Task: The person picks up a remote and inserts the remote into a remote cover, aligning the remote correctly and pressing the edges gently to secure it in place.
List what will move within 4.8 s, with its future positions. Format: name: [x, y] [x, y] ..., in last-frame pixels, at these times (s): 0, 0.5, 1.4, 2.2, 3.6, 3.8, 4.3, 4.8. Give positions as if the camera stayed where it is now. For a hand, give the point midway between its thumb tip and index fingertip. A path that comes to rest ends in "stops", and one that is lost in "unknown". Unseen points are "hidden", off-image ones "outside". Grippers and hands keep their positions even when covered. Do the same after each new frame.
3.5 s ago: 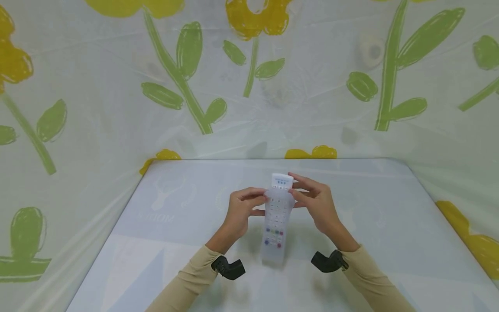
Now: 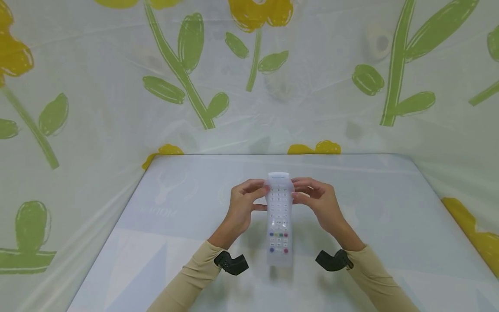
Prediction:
white remote control: [279, 214] [282, 211] [280, 206] [276, 206] [286, 205] [287, 207] stops
translucent remote cover: [279, 223] [282, 219] [280, 214] [276, 213] [286, 213] [287, 216] stops
left hand: [267, 186] [268, 185] [272, 185] [276, 187] [273, 183] [273, 186] [272, 187] [275, 179]
right hand: [291, 190] [290, 184] [293, 181] [286, 183] [293, 180] [290, 181] stops

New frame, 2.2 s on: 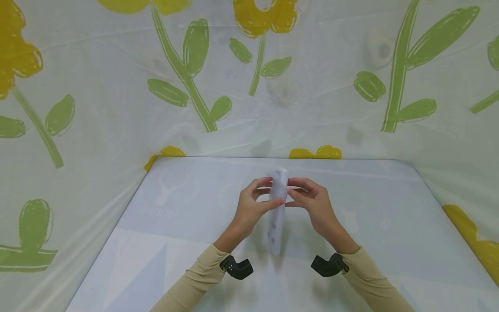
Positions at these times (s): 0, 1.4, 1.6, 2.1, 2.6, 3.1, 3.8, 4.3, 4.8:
white remote control: [277, 209] [287, 207] [287, 210] [289, 210] [287, 213] [284, 216] [282, 219] [288, 217] [288, 222]
translucent remote cover: [277, 216] [287, 216] [288, 219] [289, 219] [287, 220] [284, 225] [282, 226] [289, 225] [288, 228]
right hand: [287, 186] [294, 183] [291, 184] [290, 186] [289, 187] [295, 195] [293, 191] [293, 186] [291, 192]

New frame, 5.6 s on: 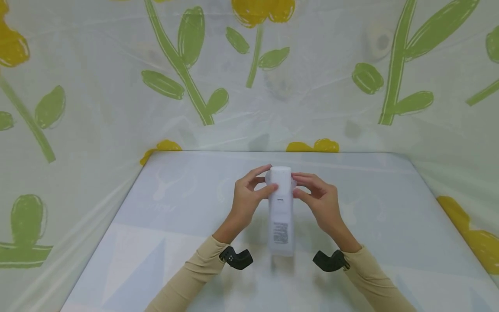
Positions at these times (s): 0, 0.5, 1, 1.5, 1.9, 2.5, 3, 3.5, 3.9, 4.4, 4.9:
white remote control: [281, 208] [281, 208] [278, 210] [283, 212] [281, 212] [279, 208] [278, 210] [281, 216] [276, 221] [282, 218] [281, 218]
translucent remote cover: [281, 214] [280, 214] [278, 214] [283, 217] [281, 216] [278, 213] [277, 213] [281, 220] [276, 224] [282, 221] [280, 221]
left hand: [273, 176] [278, 176] [276, 179] [271, 183] [272, 182] [274, 175] [277, 178] [272, 184] [269, 187] [273, 183] [272, 188]

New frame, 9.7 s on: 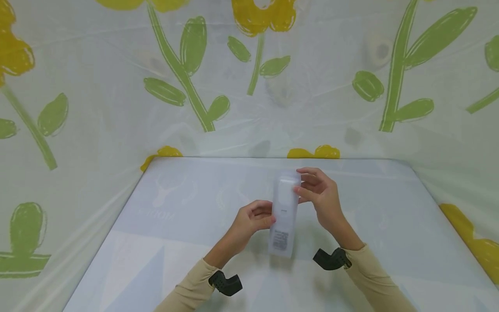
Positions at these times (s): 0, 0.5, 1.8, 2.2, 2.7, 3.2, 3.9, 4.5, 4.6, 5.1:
white remote control: [284, 215] [285, 213] [285, 214] [285, 213] [284, 210] [280, 200] [279, 197] [274, 205] stops
translucent remote cover: [284, 215] [285, 213] [285, 214] [284, 214] [284, 211] [280, 200] [279, 197] [274, 205] stops
left hand: [274, 213] [277, 240] [282, 255] [280, 258] [281, 249] [274, 229] [262, 201] [262, 191] stops
right hand: [296, 180] [297, 178] [296, 178] [295, 179] [294, 178] [289, 180] [287, 195] [280, 212] [279, 213] [286, 212]

